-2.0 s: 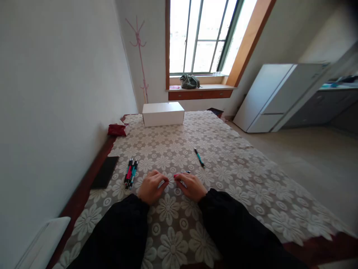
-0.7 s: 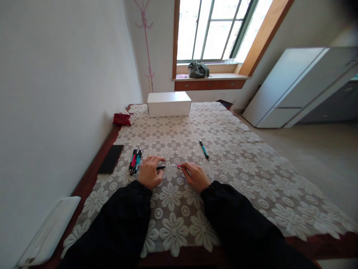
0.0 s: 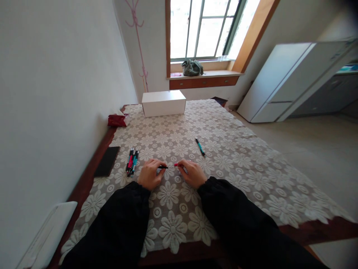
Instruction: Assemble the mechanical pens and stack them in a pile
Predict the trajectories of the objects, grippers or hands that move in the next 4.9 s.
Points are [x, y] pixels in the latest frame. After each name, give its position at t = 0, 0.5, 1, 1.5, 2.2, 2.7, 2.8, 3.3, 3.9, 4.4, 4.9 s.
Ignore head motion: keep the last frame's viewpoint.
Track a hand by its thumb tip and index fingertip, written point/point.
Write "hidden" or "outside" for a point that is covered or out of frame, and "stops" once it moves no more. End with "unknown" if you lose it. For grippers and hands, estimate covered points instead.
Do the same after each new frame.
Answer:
right hand: [180, 168]/[177, 168] [177, 170]/[174, 171] [186, 161]/[179, 158] [184, 164]/[181, 165] [184, 164]/[182, 165] [181, 167]/[179, 167] [180, 167]/[179, 168] [177, 170]/[176, 171] [177, 171]/[175, 171] [177, 170]/[175, 170] [176, 173]/[175, 171]

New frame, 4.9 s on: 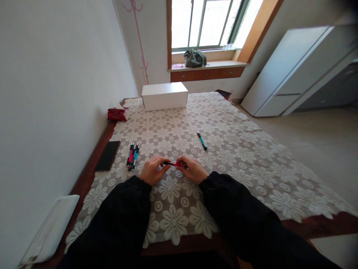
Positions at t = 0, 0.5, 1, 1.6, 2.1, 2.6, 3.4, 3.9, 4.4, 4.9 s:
left hand: [170, 166]/[170, 164] [170, 167]/[172, 165] [170, 167]/[172, 165] [170, 165]/[170, 163] [170, 164]/[169, 162] [169, 164]/[169, 165] [169, 165]/[169, 162] [168, 164]/[168, 164] [166, 162]/[165, 163] [164, 159]/[164, 162]
right hand: [177, 168]/[177, 166] [177, 169]/[176, 164] [178, 168]/[177, 165] [178, 165]/[177, 165] [178, 165]/[177, 165] [178, 165]/[177, 165] [178, 164]/[177, 165] [178, 164]/[178, 165] [179, 164]/[178, 161] [181, 160]/[180, 160]

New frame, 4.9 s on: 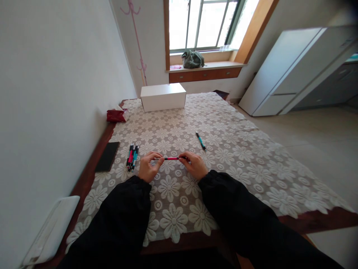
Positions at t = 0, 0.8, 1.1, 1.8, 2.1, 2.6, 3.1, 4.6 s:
pink mechanical pen: [172, 158] [180, 152] [193, 145] [201, 142] stops
black pen grip section: [165, 158] [173, 149] [188, 140] [198, 137] stops
blue mechanical pen: hidden hidden hidden hidden [147, 153] [172, 163] [174, 163] [174, 166]
black pen grip section: hidden hidden hidden hidden [150, 146] [161, 159] [164, 164] [166, 166]
left hand: [163, 159]/[163, 161] [159, 155]/[156, 152] [150, 155]/[148, 153] [141, 156]/[138, 158] [148, 152]/[146, 154] [169, 163]/[163, 160] [166, 166]/[166, 166] [167, 168]/[168, 168]
right hand: [180, 159]/[179, 160] [185, 156]/[188, 159] [198, 150]/[202, 154] [200, 148]/[205, 154] [187, 156]/[193, 162] [177, 169]/[177, 167] [181, 164]/[181, 165] [179, 168]/[180, 168]

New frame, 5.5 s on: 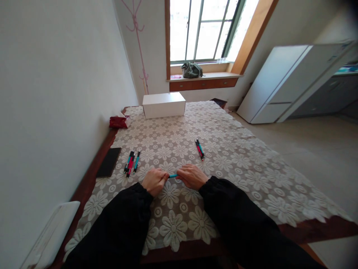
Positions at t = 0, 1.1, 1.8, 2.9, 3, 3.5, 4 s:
blue mechanical pen: [173, 176] [174, 174] [174, 173] [174, 174] [174, 175] [176, 174] [180, 169]
left hand: [168, 175]/[164, 184] [169, 172]/[167, 180] [170, 175]/[170, 176] [169, 173]/[167, 181] [170, 174]/[169, 178] [170, 174]/[169, 177] [167, 173]/[171, 169]
right hand: [176, 177]/[180, 179] [176, 177]/[177, 176] [177, 175]/[179, 177] [176, 176]/[175, 176] [177, 176]/[176, 176] [178, 176]/[176, 175] [181, 171]/[178, 171]

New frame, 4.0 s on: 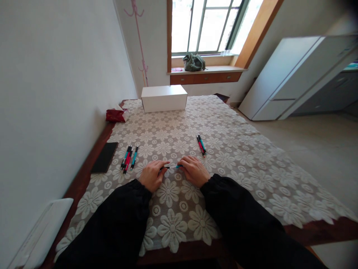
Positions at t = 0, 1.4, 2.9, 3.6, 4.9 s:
blue mechanical pen: [180, 166] [194, 160] stops

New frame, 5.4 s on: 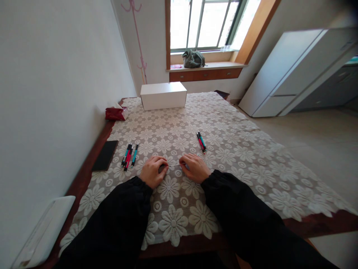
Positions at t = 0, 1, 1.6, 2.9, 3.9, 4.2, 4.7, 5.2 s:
blue mechanical pen: [194, 156] [194, 156] [194, 156] [194, 156] [194, 156] [194, 156] [185, 159] [184, 159]
right hand: [181, 164]/[181, 166] [182, 164]/[181, 166] [178, 168]/[177, 169] [181, 164]/[181, 166] [178, 166]/[178, 168] [178, 166]/[177, 163] [191, 157]/[188, 158] [185, 160]/[181, 160]

